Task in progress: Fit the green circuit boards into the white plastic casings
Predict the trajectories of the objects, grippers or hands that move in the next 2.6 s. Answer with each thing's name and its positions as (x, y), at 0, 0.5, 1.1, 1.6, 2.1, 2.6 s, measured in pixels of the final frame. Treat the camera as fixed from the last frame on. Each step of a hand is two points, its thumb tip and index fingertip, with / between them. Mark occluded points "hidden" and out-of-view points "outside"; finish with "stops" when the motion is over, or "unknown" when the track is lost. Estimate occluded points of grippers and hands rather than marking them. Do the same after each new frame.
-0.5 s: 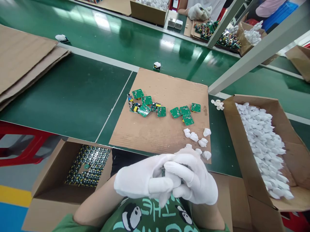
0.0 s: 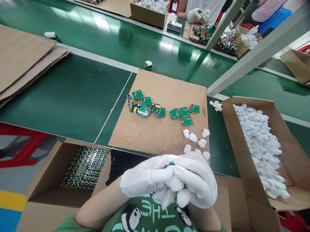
green circuit board with white plastic casing: (173, 171) hidden (213, 50) (260, 19) stops
green circuit board: (143, 111) (143, 111) (147, 109) (146, 117) (192, 121) (196, 123)
white plastic casing: (206, 133) (206, 133) (206, 133) (216, 133) (217, 135) (205, 129)
left hand: (181, 175)/(179, 196) (156, 149)/(169, 133) (144, 115)/(144, 104) (146, 115)/(145, 107) (189, 119)/(190, 112) (196, 115)/(198, 118)
right hand: (182, 194)/(182, 168) (165, 144)/(159, 132) (193, 91)/(195, 85) (210, 130)/(207, 124) (214, 132)/(212, 129) (207, 136)/(202, 125)

